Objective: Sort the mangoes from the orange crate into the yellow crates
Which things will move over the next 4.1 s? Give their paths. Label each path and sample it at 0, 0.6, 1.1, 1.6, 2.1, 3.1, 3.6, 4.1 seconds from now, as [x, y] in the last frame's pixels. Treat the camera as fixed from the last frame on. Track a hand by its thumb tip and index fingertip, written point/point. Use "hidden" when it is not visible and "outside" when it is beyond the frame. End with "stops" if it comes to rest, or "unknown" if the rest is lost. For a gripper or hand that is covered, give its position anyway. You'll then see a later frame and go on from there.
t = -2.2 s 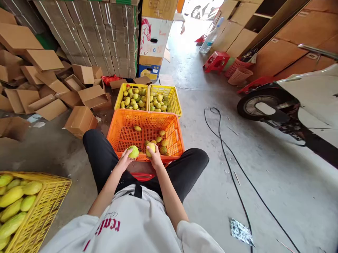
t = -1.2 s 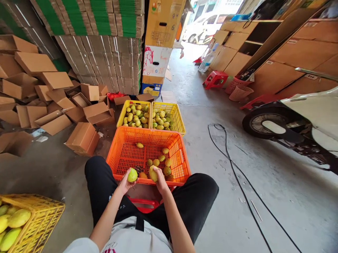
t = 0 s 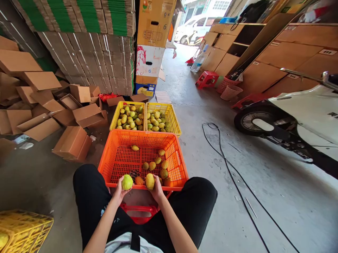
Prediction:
left hand: [124, 176]/[127, 177] [129, 177]/[126, 177] [128, 177]/[127, 176] [135, 177]/[131, 174] [133, 175]/[131, 172] [132, 173]/[127, 173] [129, 173]/[128, 173] [127, 171]/[131, 174]

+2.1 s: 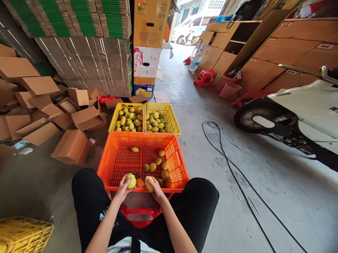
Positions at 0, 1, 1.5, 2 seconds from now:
left hand: [133, 178]/[131, 175] [132, 176]/[127, 176] [129, 176]/[128, 176] [126, 174]/[131, 177]

